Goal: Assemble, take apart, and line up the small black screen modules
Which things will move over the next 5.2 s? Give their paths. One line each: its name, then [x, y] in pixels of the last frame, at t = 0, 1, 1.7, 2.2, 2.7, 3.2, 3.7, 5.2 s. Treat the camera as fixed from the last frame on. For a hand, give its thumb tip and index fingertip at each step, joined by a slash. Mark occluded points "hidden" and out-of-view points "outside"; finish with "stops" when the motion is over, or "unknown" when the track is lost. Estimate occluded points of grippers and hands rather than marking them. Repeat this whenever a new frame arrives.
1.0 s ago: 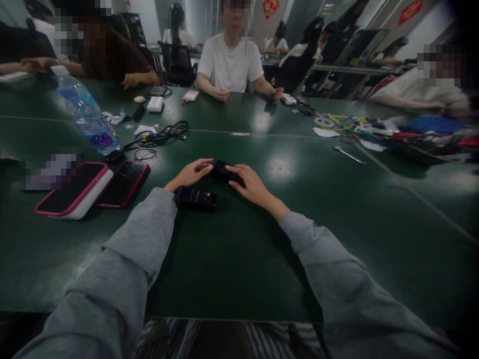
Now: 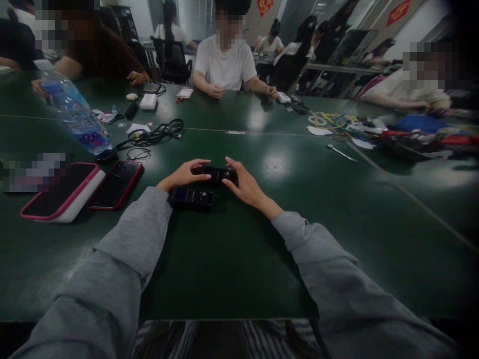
left hand: [209, 178]/[211, 162] [206, 180]/[210, 166] [208, 172]/[209, 162] [208, 172]/[208, 163] [209, 174]/[208, 162] [208, 176]/[208, 164] [209, 172]/[208, 163] [201, 159]/[204, 162]
right hand: [223, 181]/[224, 159] [230, 176]/[228, 166] [231, 172]/[228, 167] stops

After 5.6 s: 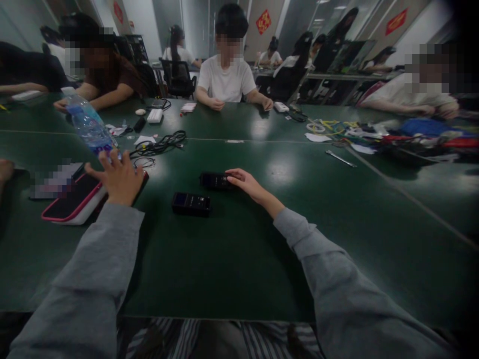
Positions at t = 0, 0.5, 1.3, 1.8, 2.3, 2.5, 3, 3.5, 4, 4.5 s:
left hand: [144, 166]/[132, 153] [171, 166]/[163, 154] [206, 179]/[206, 170] [212, 178]/[210, 169] [211, 178]/[210, 169] [211, 178]/[210, 170] [213, 179]/[210, 171] [212, 179]/[210, 171] [206, 168]/[207, 172] [198, 161]/[204, 166]

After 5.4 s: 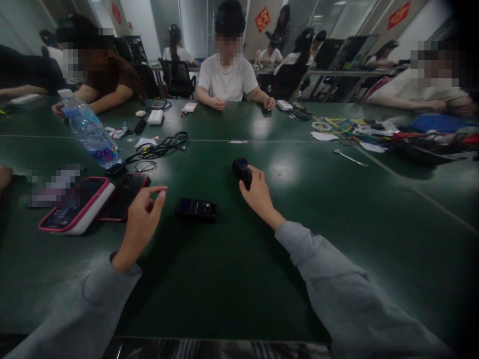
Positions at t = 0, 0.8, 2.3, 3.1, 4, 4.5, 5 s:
black module casing: [242, 172] [241, 173] [265, 170] [272, 159] [235, 168] stops
black module casing: [197, 209] [224, 176] [207, 169] [204, 168] [211, 165] [193, 161] [196, 167]
left hand: [167, 192]/[169, 186] [232, 193]/[227, 169] [216, 181]/[207, 163] [213, 179]/[203, 162] [219, 180]/[210, 160] [201, 176]/[190, 156] [204, 180]/[196, 164]
right hand: [243, 181]/[249, 167] [240, 183]/[244, 168] [261, 180]/[268, 166] [265, 174]/[275, 156] [233, 178]/[239, 163] stops

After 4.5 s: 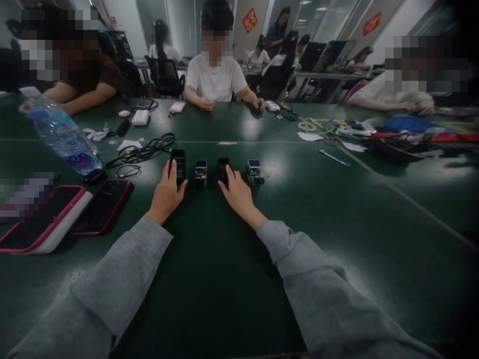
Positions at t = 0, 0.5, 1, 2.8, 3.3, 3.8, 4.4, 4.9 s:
left hand: [188, 181]/[176, 159] [191, 184]/[183, 167] [196, 187]/[200, 176] unknown

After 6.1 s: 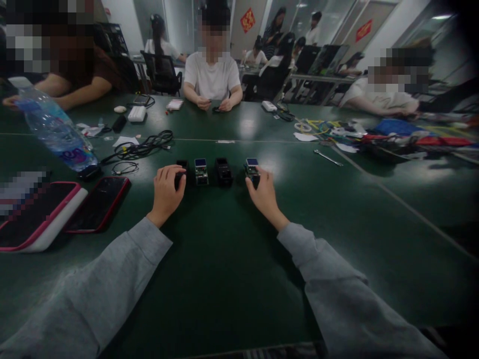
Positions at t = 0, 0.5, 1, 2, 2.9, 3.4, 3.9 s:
circuit board with small screen: [253, 170] [248, 169] [246, 168] [247, 169] [246, 169] [384, 227] [424, 239]
right hand: [248, 179]/[256, 166] [246, 179]/[250, 166] [246, 180]/[249, 163] [248, 179]/[252, 167] [244, 176]/[246, 161] [354, 235]/[362, 212] [338, 204]/[354, 180]

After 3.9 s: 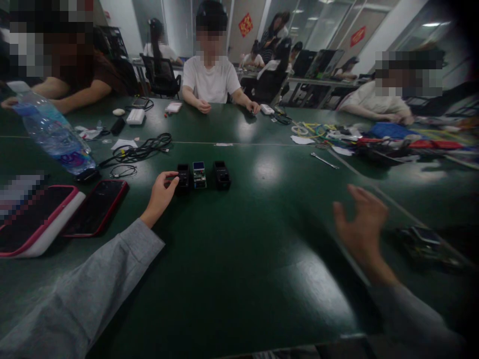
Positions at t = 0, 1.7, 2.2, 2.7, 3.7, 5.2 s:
black module casing: [222, 175] hidden hidden hidden [232, 166] [232, 166]
circuit board with small screen: [199, 175] [199, 175] [199, 175] [199, 175] [199, 174] [420, 249]

